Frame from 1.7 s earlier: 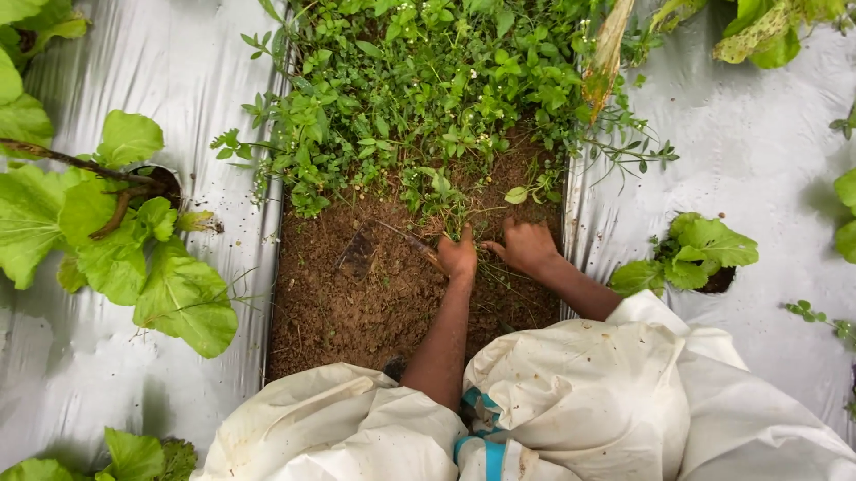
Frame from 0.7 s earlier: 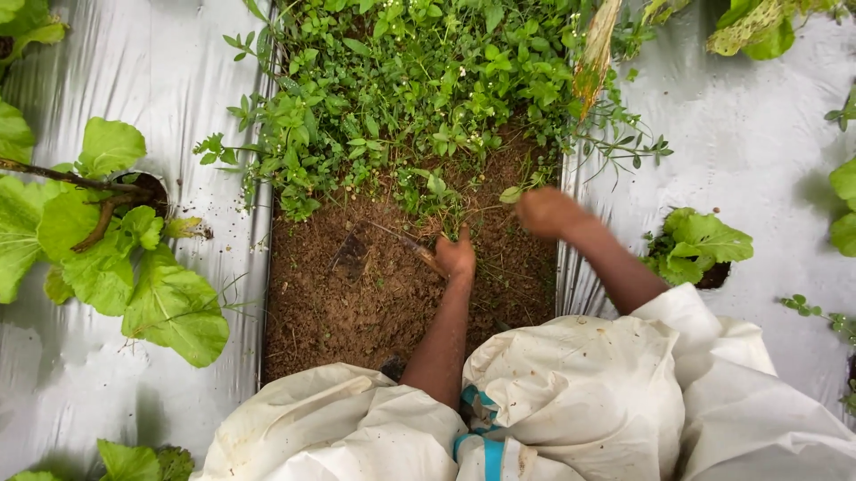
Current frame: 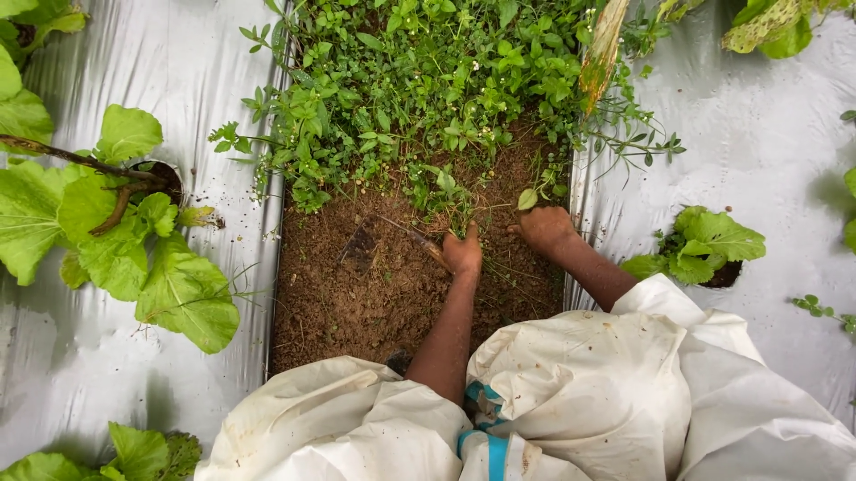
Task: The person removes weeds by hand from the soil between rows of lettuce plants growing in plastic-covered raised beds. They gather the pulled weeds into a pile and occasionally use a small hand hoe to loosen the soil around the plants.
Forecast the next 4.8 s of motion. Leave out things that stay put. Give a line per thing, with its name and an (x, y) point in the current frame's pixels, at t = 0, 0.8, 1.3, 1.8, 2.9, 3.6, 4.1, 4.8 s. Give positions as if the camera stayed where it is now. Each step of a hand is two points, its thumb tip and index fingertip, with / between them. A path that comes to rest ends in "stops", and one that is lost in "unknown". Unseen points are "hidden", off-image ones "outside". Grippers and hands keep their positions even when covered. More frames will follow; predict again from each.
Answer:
bunch of green weeds: (448, 200) (446, 201) (443, 201) (459, 199) (457, 211) (459, 209) (460, 213) (464, 208)
small weed with a pale oval leaf: (542, 190) (542, 190) (542, 190) (542, 190) (531, 172) (534, 141) (512, 163) (493, 210)
left hand: (472, 222)/(452, 234) (468, 224)/(455, 235) (465, 221)/(445, 235) (479, 197)/(475, 217) (485, 223)/(455, 241) (486, 231)/(470, 239) (484, 235)/(469, 239) (474, 208)/(464, 232)
right hand: (514, 234)/(533, 232) (535, 198)/(538, 224) (510, 219)/(521, 242) (487, 234)/(500, 246) (554, 166)/(550, 172) (551, 154)/(545, 153) (534, 171)/(533, 170) (501, 231)/(502, 228)

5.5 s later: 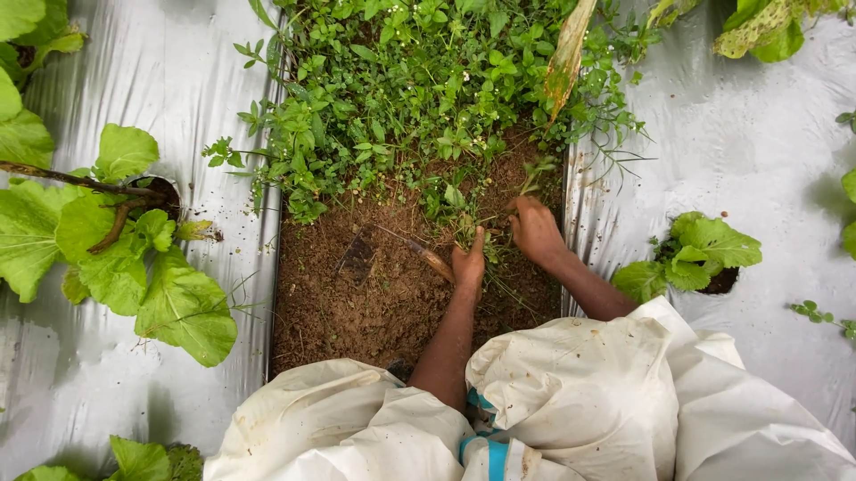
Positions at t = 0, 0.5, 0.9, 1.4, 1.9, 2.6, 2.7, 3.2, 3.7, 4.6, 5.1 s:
narrow-leaved weed sprig: hidden hidden hidden hidden hidden (607, 130) (605, 130) (560, 212) (525, 268) stops
left hand: (479, 230)/(462, 244) (481, 230)/(459, 251) (482, 230)/(457, 253) (480, 227)/(458, 252) (488, 231)/(458, 253) (486, 230)/(457, 252) (486, 230)/(458, 252) (481, 227)/(461, 252) (489, 233)/(458, 254) (490, 240)/(468, 252) (499, 247)/(465, 254)
right hand: (507, 220)/(510, 209) (492, 230)/(504, 216) (555, 157)/(560, 155) (525, 205)/(527, 205) (530, 166)/(526, 157) (547, 176)/(550, 175) (546, 178)/(550, 177) (502, 252)/(507, 257) (563, 147)/(560, 137) (490, 263)/(482, 263) (564, 166)/(579, 164)

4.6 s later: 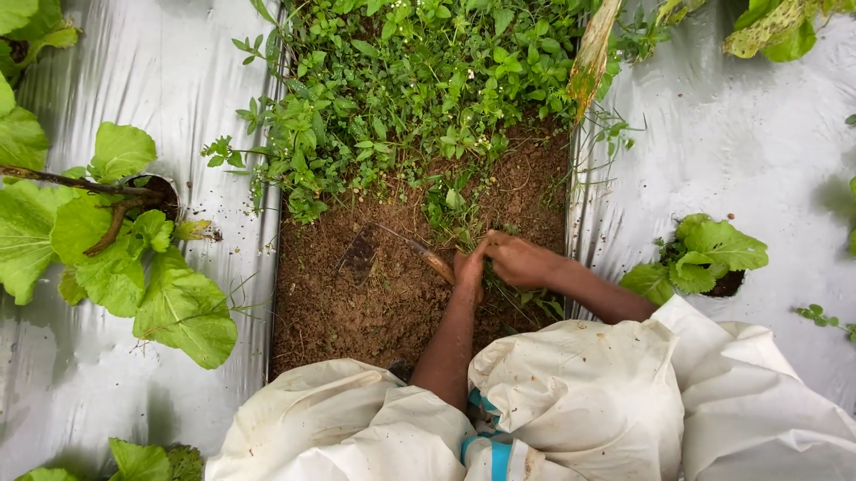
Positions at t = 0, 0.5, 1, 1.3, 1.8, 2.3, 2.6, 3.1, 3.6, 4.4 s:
small hand hoe with wooden handle: (407, 240) (407, 240) (407, 240) (407, 240) (407, 240) (407, 240) (407, 240) (395, 241) (461, 262) (471, 262)
bunch of green weeds: (460, 219) (465, 224) (466, 222) (464, 220) (471, 220) (466, 221) (461, 217) (389, 133) (382, 161) (393, 261)
leafy weed clump: hidden hidden hidden hidden hidden hidden hidden hidden (489, 144) (470, 131)
left hand: (494, 238)/(470, 249) (502, 244)/(467, 251) (498, 247)/(473, 252) (504, 243)/(465, 252) (505, 251)/(487, 255) (494, 223)/(464, 237) (490, 223)/(457, 243) (433, 129)/(387, 127) (315, 189)/(342, 164) (348, 287)/(361, 266)
right hand: (495, 262)/(486, 262) (568, 163)/(583, 161) (533, 224)/(542, 230) (500, 274)/(504, 273) (558, 181)/(558, 183) (515, 195)/(515, 196) (494, 249)/(492, 245) (448, 262)/(460, 237) (482, 288)/(486, 278) (485, 159)/(497, 148)

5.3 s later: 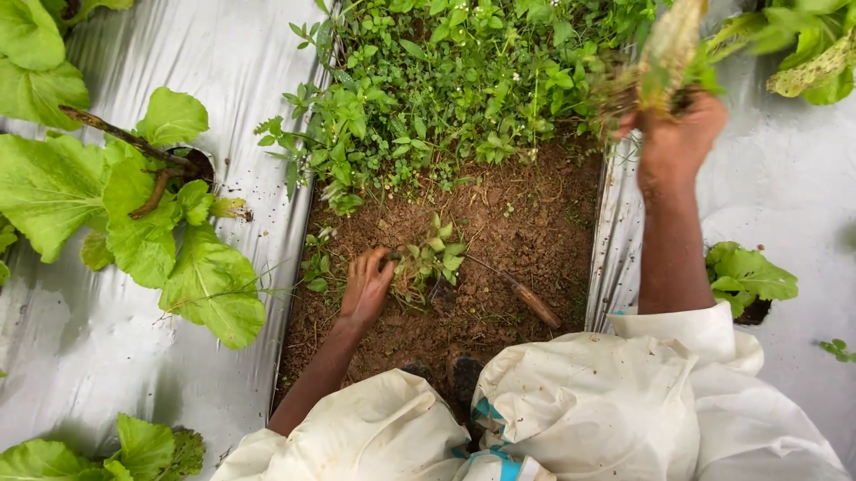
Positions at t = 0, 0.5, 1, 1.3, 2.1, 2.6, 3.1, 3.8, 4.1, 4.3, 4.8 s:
leafy weed clump: (649, 83) (422, 257) hidden hidden hidden hidden hidden hidden hidden hidden hidden
small white-flowered weed: hidden hidden hidden hidden (538, 161) (522, 171) (536, 169) (512, 160) (511, 155) (510, 155) (521, 159)
left hand: (370, 285)/(392, 263) (389, 278)/(411, 251) (386, 286)/(409, 234) stops
right hand: (635, 87)/(641, 77) (447, 250)/(429, 234) (478, 210)/(470, 209) (527, 171)/(532, 177) (552, 205)/(550, 200) (499, 194)/(527, 189) (525, 185)/(534, 181) (492, 205)/(505, 191) (497, 204)/(502, 196) (503, 202)/(505, 199) (505, 180)/(498, 190)

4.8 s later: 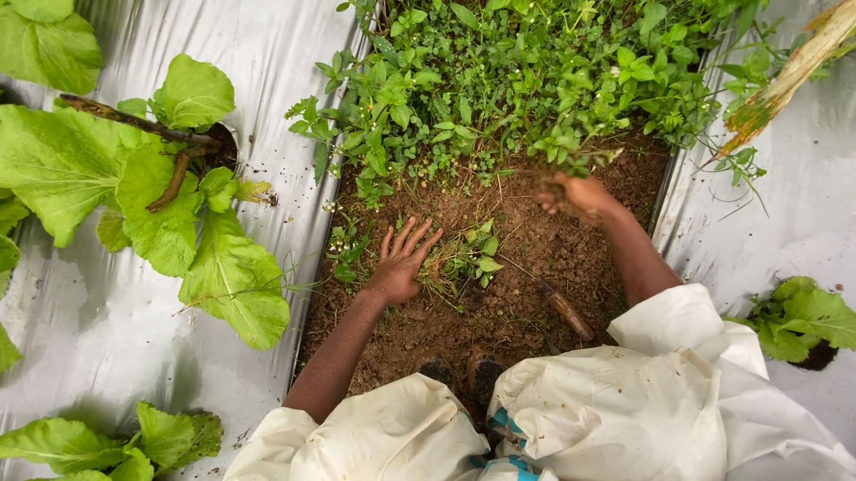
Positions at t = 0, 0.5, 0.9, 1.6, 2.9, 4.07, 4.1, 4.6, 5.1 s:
small white-flowered weed: (572, 154) (552, 155) (561, 153) (621, 169) (477, 222) hidden hidden hidden hidden
thin-stemmed weed tuft: hidden hidden hidden hidden hidden (571, 128) (570, 130) (558, 143) (570, 140)
right hand: (551, 175)/(541, 184) (537, 185)/(548, 193) (544, 184)/(557, 183) (624, 190)/(617, 186) (496, 232)/(462, 197) (561, 160)/(565, 163) (560, 160)/(565, 162) (551, 165)/(559, 168) (553, 158)/(556, 171)

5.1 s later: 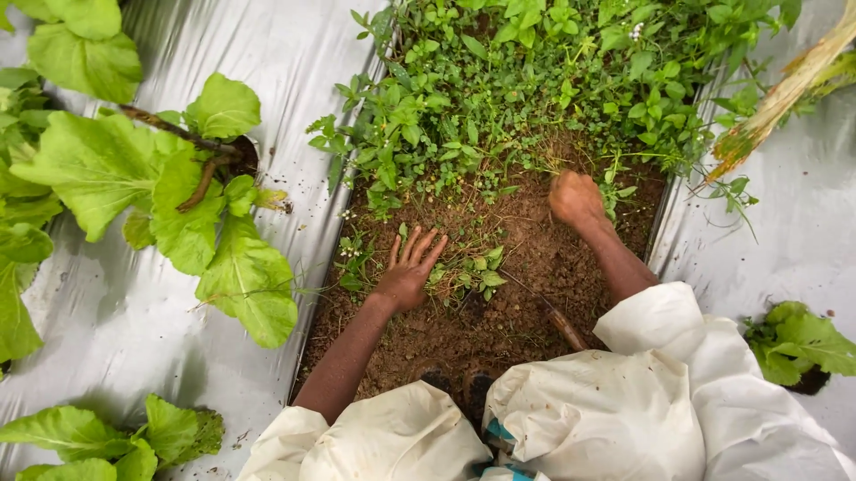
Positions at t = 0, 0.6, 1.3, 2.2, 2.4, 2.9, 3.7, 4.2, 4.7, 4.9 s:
thin-stemmed weed tuft: (572, 167) (565, 218) (473, 210) (482, 246) hidden hidden hidden hidden hidden hidden
weed with soil-covered roots: hidden hidden hidden (593, 145) (590, 148) (583, 148) (557, 193) (566, 193) (634, 97) (588, 163)
left hand: (411, 286)/(446, 238) (417, 291)/(444, 243) (434, 296)/(445, 265) (424, 297)/(448, 248) (424, 298)/(447, 248) (425, 298)/(447, 250) (429, 298)/(449, 249) (435, 307)/(440, 251) (427, 299)/(438, 251) (427, 298)/(437, 249)
right hand: (555, 183)/(558, 196) (565, 249)/(578, 266) (489, 263)/(469, 243) (562, 176)/(568, 181) (556, 163)/(567, 179) (557, 162)/(565, 173) (573, 197)/(586, 232) (579, 201)/(571, 217) (638, 162)/(615, 190) (593, 200)/(580, 215)

